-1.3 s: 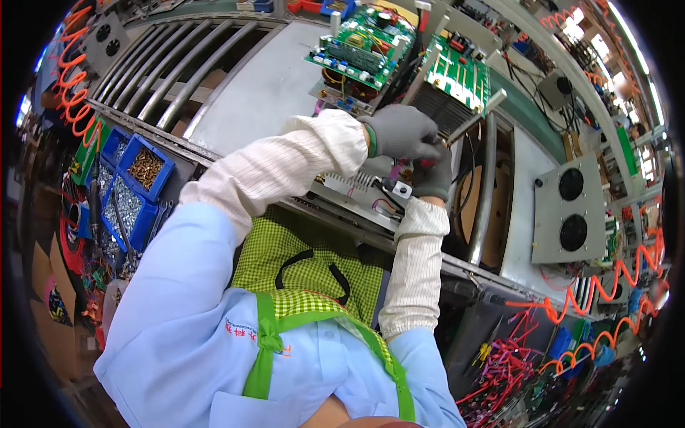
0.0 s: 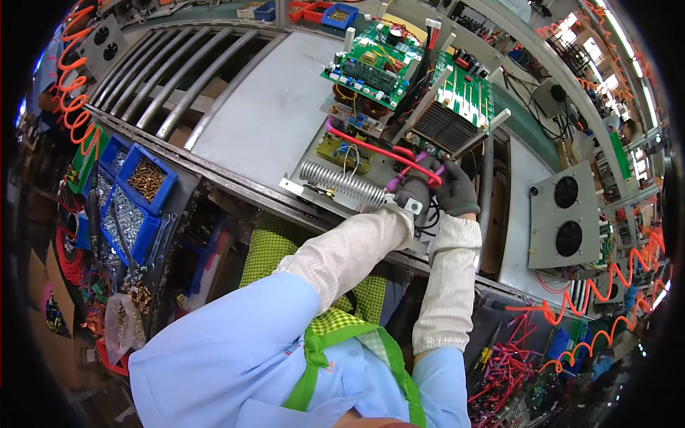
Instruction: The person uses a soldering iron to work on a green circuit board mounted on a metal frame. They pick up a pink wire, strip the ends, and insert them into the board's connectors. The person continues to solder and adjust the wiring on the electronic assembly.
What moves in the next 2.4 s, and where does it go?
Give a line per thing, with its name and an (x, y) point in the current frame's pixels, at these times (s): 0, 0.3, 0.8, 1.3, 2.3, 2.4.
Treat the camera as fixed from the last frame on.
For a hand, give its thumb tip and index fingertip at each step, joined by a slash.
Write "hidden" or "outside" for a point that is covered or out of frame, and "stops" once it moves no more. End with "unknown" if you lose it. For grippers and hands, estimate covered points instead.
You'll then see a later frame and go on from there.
left hand: (440, 175)/(441, 171) (442, 169)/(444, 166) (444, 159)/(444, 167) (443, 157)/(444, 170) stops
right hand: (451, 163)/(445, 158) (445, 171)/(450, 161) (445, 163)/(445, 166) (444, 172)/(438, 176) (454, 162)/(456, 156) (453, 162)/(456, 155)

